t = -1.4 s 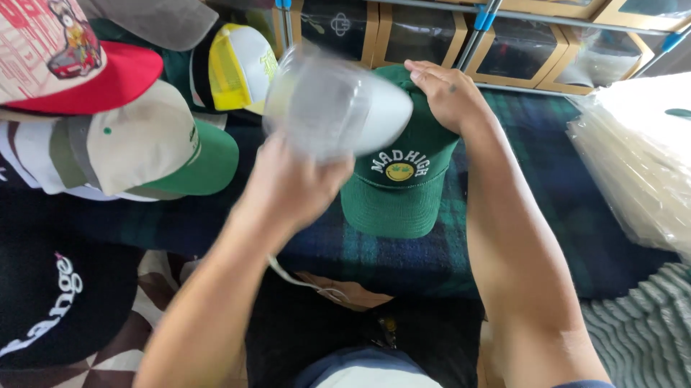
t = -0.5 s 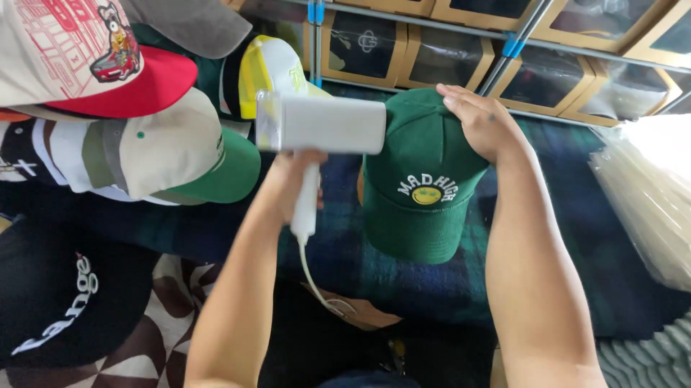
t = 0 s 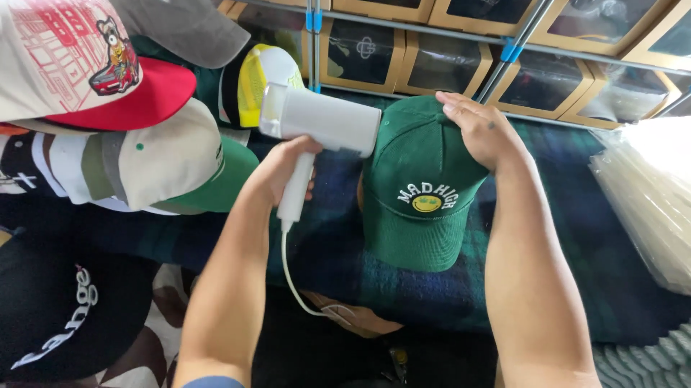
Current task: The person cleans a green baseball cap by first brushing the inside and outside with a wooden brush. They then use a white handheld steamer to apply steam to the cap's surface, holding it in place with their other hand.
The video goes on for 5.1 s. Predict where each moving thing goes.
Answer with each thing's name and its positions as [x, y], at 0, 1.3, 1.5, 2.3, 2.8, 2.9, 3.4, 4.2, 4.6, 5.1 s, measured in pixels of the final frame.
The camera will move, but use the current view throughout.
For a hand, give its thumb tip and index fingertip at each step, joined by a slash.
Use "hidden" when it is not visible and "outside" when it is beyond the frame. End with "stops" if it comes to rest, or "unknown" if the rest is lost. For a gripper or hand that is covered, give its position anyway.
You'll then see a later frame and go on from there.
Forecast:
white handheld steamer: [317, 126] [336, 81] [316, 134] [389, 287] [519, 250] [515, 252] [368, 234] [473, 257] [521, 240] [376, 225]
left hand: [319, 152]/[313, 167] [329, 98]/[319, 108] [312, 153]/[310, 160] [424, 339]/[422, 294] [367, 244]/[372, 227] [369, 241]/[377, 228] [349, 238]/[374, 228] [364, 238]/[371, 233] [363, 237]/[375, 226] [336, 235]/[374, 221]
right hand: [444, 107]/[436, 102] [453, 115]/[451, 88] [453, 115]/[450, 88] [413, 358]/[426, 298] [533, 286]/[516, 286] [524, 286]/[510, 303] [394, 277]/[407, 246] [489, 300]/[499, 293] [529, 276]/[520, 294] [396, 272]/[407, 234]

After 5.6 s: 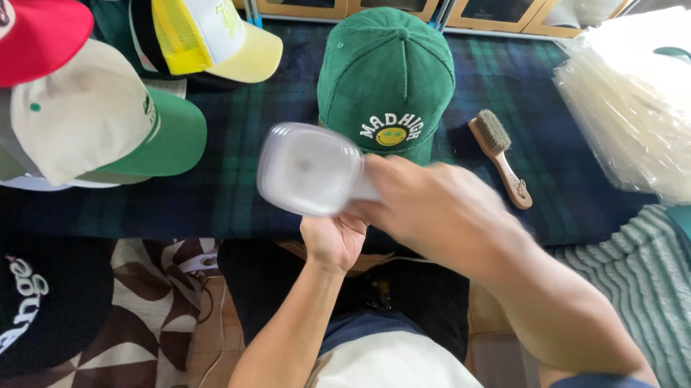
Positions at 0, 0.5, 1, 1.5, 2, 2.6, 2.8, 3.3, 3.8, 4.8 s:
white handheld steamer: [315, 172] [503, 145] [333, 150] [495, 168] [496, 157] [517, 58] outside [511, 157] outside [535, 36]
left hand: [322, 184]/[339, 163] [338, 178]/[343, 162] [301, 182]/[338, 173] [311, 158]/[283, 129] [356, 15]/[367, 4] stops
right hand: [364, 208]/[379, 180] [513, 185]/[515, 205] [364, 201]/[362, 166] [457, 207]/[457, 199] [483, 190]/[486, 157] [517, 109]/[517, 62] [509, 37]/[497, 23] [506, 181]/[473, 215] [546, 37]/[534, 81] [529, 98]/[530, 54]

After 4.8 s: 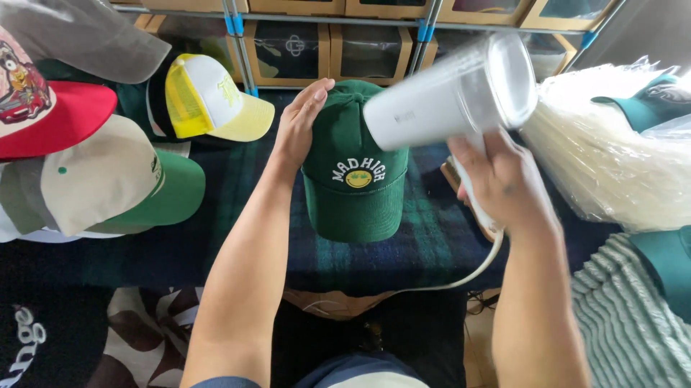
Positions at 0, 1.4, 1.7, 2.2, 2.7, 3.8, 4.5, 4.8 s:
white handheld steamer: [453, 102] [402, 21] [441, 41] [424, 30] [431, 37] [448, 51] [461, 73] [409, 28]
left hand: [324, 91]/[334, 81] [322, 92]/[327, 78] [340, 98]/[341, 81] [332, 96]/[328, 85] [317, 201]/[314, 186] [343, 79]/[355, 75] [343, 82]/[344, 76] [341, 86]/[344, 75]
right hand: [454, 148]/[457, 114] [415, 20]/[434, 52] [463, 46]/[458, 65] [441, 35]/[444, 28] [451, 42]/[455, 42] [469, 58]/[463, 92] [477, 99]/[464, 93] [425, 27]/[435, 63]

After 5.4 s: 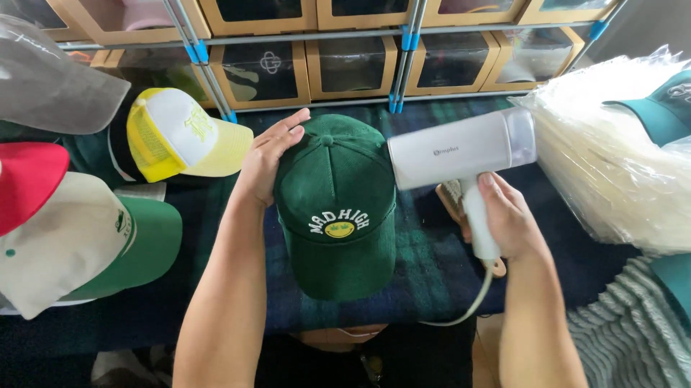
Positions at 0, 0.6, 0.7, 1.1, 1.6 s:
white handheld steamer: [461, 153] [498, 102] [405, 93] [213, 70] [350, 53]
left hand: [301, 130]/[309, 111] [337, 158]/[344, 111] [368, 181]/[376, 145] [212, 128]/[220, 132] [306, 84]/[304, 54]
right hand: [480, 171]/[460, 177] [421, 183]/[451, 140] [351, 204]/[382, 143] [319, 196]/[323, 172] [322, 194]/[325, 169]

